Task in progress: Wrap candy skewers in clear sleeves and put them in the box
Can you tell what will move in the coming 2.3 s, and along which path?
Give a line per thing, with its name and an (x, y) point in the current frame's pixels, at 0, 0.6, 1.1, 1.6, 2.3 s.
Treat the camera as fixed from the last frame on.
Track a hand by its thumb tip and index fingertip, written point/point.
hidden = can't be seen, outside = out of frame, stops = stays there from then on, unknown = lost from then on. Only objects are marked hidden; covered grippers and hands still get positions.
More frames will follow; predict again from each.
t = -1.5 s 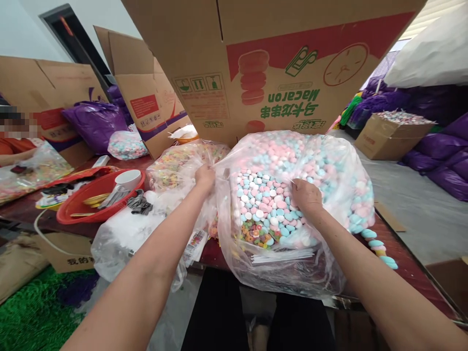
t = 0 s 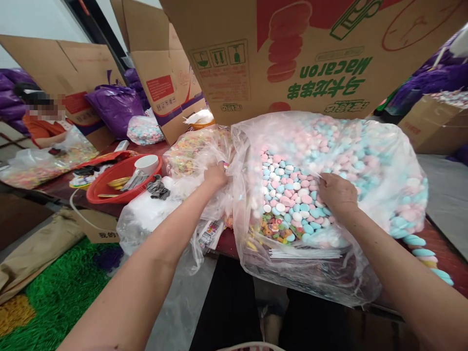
stack of printed clear candy sleeves: hidden (218, 166) (390, 111) (306, 154) (306, 160)
left hand: (227, 175)/(223, 165) (220, 165)/(214, 156) (364, 130)/(372, 87) (300, 154)/(300, 143) (296, 157)/(300, 154)
right hand: (323, 179)/(318, 180) (322, 178)/(317, 181) (319, 180)/(314, 179) (322, 182)/(313, 179) (331, 170)/(318, 163)

